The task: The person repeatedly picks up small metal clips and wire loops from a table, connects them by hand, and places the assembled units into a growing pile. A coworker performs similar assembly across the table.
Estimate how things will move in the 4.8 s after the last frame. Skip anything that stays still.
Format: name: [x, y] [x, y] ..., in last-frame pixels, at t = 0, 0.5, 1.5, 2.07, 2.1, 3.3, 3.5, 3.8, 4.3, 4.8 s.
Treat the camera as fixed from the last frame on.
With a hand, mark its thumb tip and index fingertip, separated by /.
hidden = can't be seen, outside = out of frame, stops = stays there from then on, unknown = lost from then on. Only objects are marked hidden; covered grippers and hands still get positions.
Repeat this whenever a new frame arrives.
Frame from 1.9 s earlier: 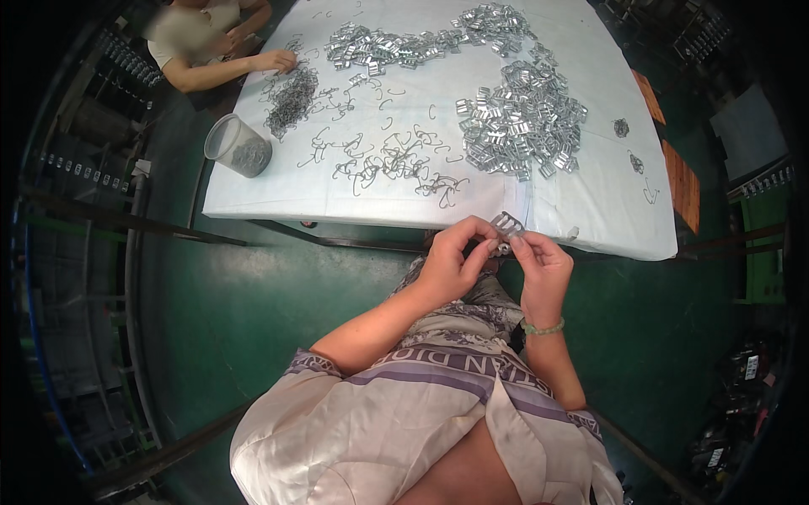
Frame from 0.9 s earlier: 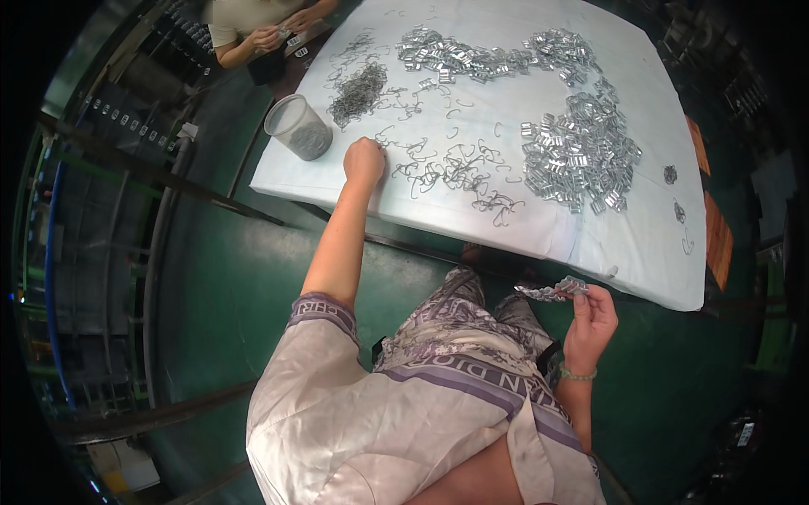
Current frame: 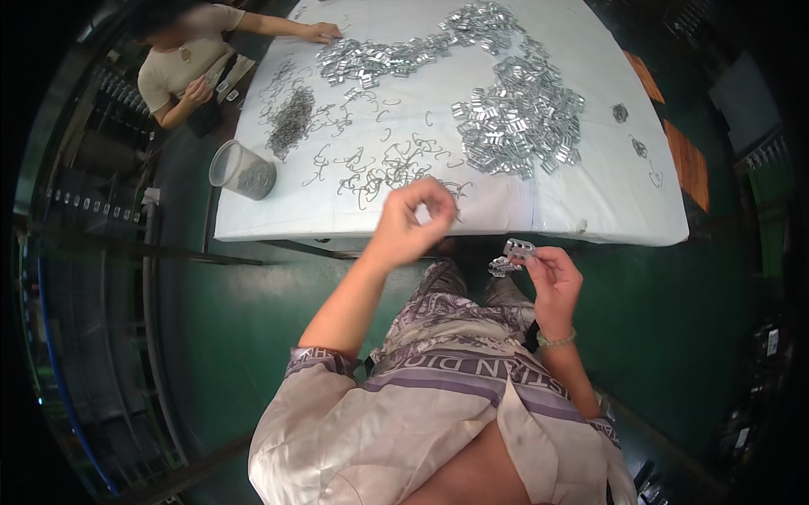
chain of linked metal clips and hooks: [509, 259] [515, 257] [506, 264] [506, 261] [506, 261] [507, 261] [511, 265] [494, 274] [516, 253] [511, 268]
slotted silver metal clip: hidden hidden [534, 167] [544, 186] [539, 192] [514, 230] [510, 233] [525, 249] [538, 242] [533, 244]
thin wire hook: [445, 206] [516, 239] hidden hidden hidden hidden hidden hidden hidden hidden
left hand: [453, 212]/[451, 212] [507, 249]/[503, 247] [497, 259]/[498, 256] [501, 253]/[500, 251] [501, 252]/[500, 249] [506, 254]/[502, 249] [504, 260]/[503, 258] [485, 245]/[488, 235] [318, 168]/[317, 169] [339, 161]/[338, 161]
right hand: [528, 259]/[529, 253] [524, 262]/[524, 258] [517, 177]/[528, 163] [546, 191]/[550, 181] [544, 193]/[546, 183] [526, 241]/[528, 223] [526, 243]/[527, 225] [537, 255]/[536, 239] [552, 249]/[551, 232] [542, 254]/[545, 235]

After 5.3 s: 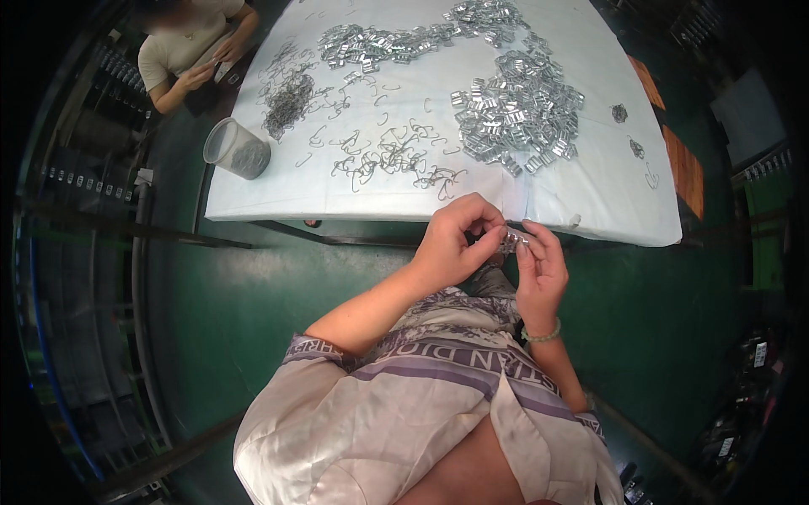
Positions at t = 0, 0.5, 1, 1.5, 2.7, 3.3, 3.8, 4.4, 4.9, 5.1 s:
chain of linked metal clips and hooks: [509, 242] [513, 244] [502, 242] [501, 242] [492, 244] [512, 242] [507, 250] [508, 239] [508, 234] [500, 234]
slotted silver metal clip: [533, 164] [533, 164] [533, 164] [534, 172] [513, 228] [538, 229] [532, 233] [515, 229] stops
thin wire hook: hidden hidden hidden hidden hidden hidden [331, 119] [510, 219] stops
left hand: [501, 233]/[497, 227] [502, 229]/[502, 226] [496, 234]/[498, 233] [493, 230]/[493, 229] [475, 226]/[478, 220] [310, 134]/[309, 135] [332, 124]/[329, 126] [499, 228]/[498, 224] stops
right hand: [523, 245]/[527, 223] [518, 246]/[523, 224] [537, 181]/[545, 164] [538, 171]/[535, 173] [526, 233]/[521, 224] [548, 235]/[544, 226] [540, 239]/[536, 231] [518, 238]/[516, 229] [512, 240]/[514, 234] [511, 239]/[514, 233]

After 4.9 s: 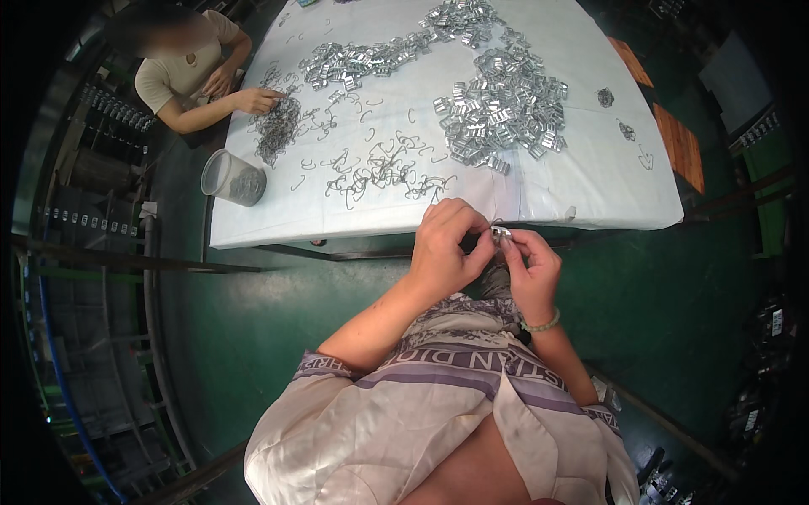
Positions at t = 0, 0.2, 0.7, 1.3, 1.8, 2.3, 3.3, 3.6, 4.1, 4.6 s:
chain of linked metal clips and hooks: [499, 236] [491, 237] [492, 244] [479, 244] [490, 235] [485, 239] [485, 252] [491, 245] [502, 255] [494, 246]
slotted silver metal clip: hidden hidden hidden [508, 163] [493, 208] [495, 214] [509, 233] [518, 231] [527, 233] [516, 235]
left hand: [488, 233]/[486, 231] [486, 233]/[483, 232] [483, 238]/[484, 232] [474, 243]/[476, 237] [482, 236]/[479, 233] [484, 237]/[480, 233] [443, 219]/[442, 214] [332, 177]/[332, 176] [310, 170]/[310, 173] [365, 153]/[367, 153]
right hand: [505, 241]/[507, 235] [504, 240]/[506, 234] [515, 214]/[511, 210] [504, 173]/[508, 163] [506, 210]/[509, 211] [506, 219]/[510, 220] [521, 230]/[523, 226] [531, 229]/[534, 225] [543, 233]/[545, 229] [528, 234]/[530, 230]

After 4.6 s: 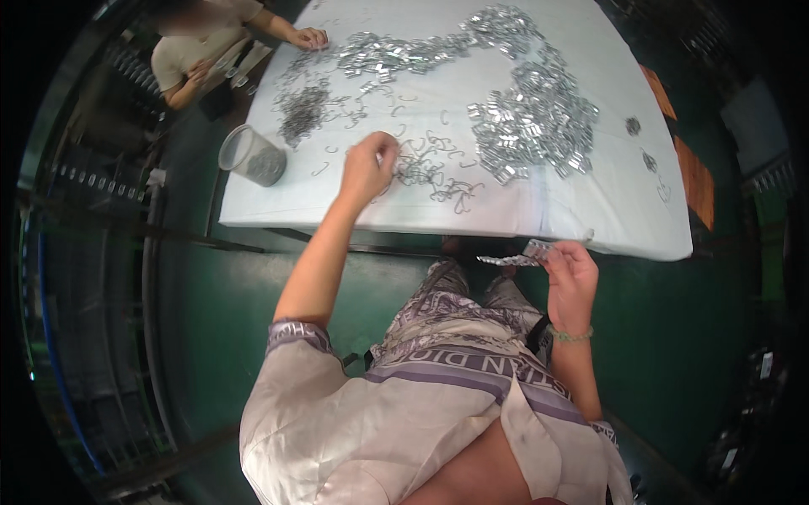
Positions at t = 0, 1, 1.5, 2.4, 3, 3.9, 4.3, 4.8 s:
chain of linked metal clips and hooks: [514, 259] [514, 269] [514, 268] [517, 256] [504, 270] [510, 274] [513, 283] [506, 263]
slotted silver metal clip: [537, 250] [521, 265] hidden hidden hidden hidden hidden hidden
slotted silver metal clip: [503, 174] [503, 174] [503, 174] [519, 244] [514, 242] [536, 263] stops
thin wire hook: [394, 150] [523, 256] hidden hidden hidden hidden hidden hidden
left hand: [394, 149]/[396, 150] [517, 258]/[518, 257] [503, 261]/[505, 259] [505, 252]/[505, 247] [503, 260]/[502, 260] [329, 156]/[327, 158] [338, 141]/[338, 141] [380, 143]/[389, 135]
right hand: [549, 251]/[552, 248] [532, 260]/[528, 259] [495, 190]/[506, 170] [521, 234]/[517, 238] [523, 249]/[522, 220] [539, 270]/[549, 247] stops

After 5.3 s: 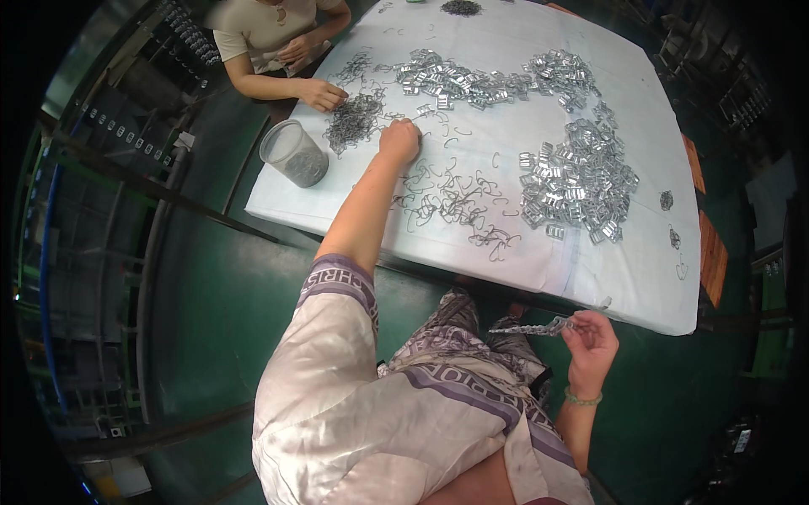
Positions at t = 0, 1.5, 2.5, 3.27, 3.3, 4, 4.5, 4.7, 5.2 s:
chain of linked metal clips and hooks: [532, 330] [561, 328] [547, 334] [557, 330] [556, 331] [542, 335] [546, 335] [529, 336] [529, 345]
slotted silver metal clip: hidden hidden [597, 234] [565, 321] [564, 322] [549, 322] [556, 329] [558, 334] [563, 340]
left hand: [412, 138]/[418, 138] [556, 321]/[559, 320] [541, 325]/[547, 324] [545, 322]/[550, 321] [545, 325]/[550, 323] [538, 337]/[543, 337] [538, 342]/[539, 335] [524, 320]/[529, 310] [349, 152]/[345, 140]
right hand: [564, 331]/[578, 313] [560, 330]/[578, 318] [589, 236]/[599, 229] [573, 310]/[566, 314] [572, 311]/[565, 315] [561, 328]/[570, 296] [554, 339]/[567, 316] [555, 344]/[568, 325] [563, 348]/[578, 331]

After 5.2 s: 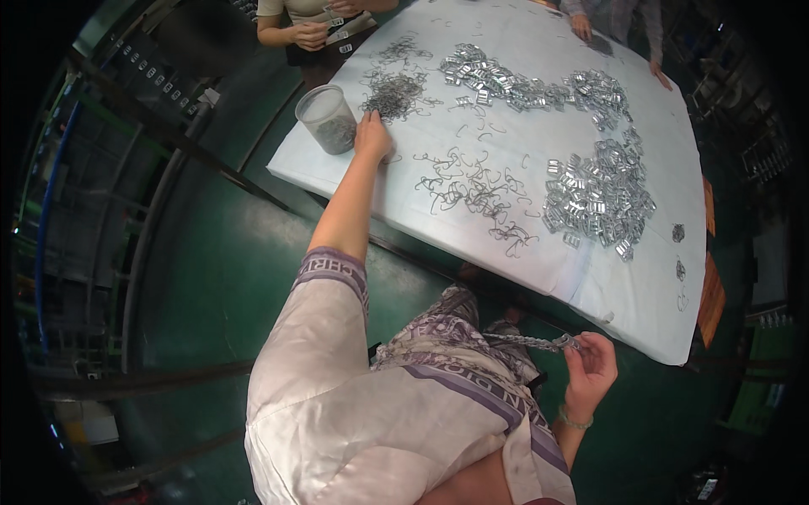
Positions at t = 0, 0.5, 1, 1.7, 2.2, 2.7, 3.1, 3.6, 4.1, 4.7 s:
chain of linked metal clips and hooks: [533, 342] [530, 328] [532, 338] [545, 328] [549, 338] [548, 345] [547, 337] [546, 344] [548, 326] [551, 316]
slotted silver metal clip: [568, 342] [564, 337] [560, 339] [555, 331] [555, 335] [554, 340] hidden hidden hidden hidden
slotted silver metal clip: [571, 239] [571, 239] [571, 239] [571, 239] [571, 239] [571, 239] [571, 239] [572, 232] [572, 274] [565, 301]
thin wire hook: hidden hidden hidden [503, 217] [556, 325] [556, 334] hidden hidden hidden hidden
left hand: [381, 128]/[380, 116] [396, 131]/[403, 117] [430, 130]/[430, 130] [499, 214]/[497, 216] [544, 331]/[545, 325] [549, 336]/[556, 333] [541, 331]/[551, 330] [541, 337]/[553, 337] [546, 317]/[551, 313] [548, 309]/[550, 306]
right hand: [566, 350]/[583, 336] [561, 347]/[576, 332] [557, 349]/[572, 334] [552, 338]/[568, 325] [548, 342]/[567, 329] [546, 345]/[565, 324] [574, 319]/[584, 307] [559, 235]/[573, 229] [580, 283]/[582, 274] [569, 315]/[578, 308]

